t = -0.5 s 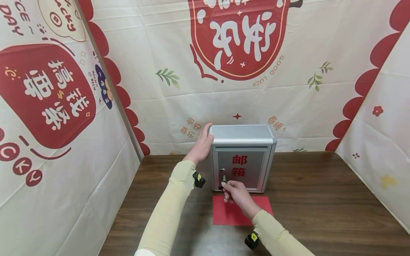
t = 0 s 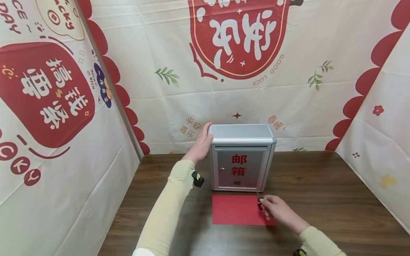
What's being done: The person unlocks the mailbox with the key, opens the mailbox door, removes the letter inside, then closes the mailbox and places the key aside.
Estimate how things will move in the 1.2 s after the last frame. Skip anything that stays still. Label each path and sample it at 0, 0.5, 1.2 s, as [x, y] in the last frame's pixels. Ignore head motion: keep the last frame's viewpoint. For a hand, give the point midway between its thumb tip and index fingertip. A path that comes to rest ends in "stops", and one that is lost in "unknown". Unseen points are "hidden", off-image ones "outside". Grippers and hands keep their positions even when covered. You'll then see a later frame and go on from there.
bunch of keys with black heads: [260, 202] [288, 210] [288, 211]
right hand: [268, 204] [300, 212] [300, 212]

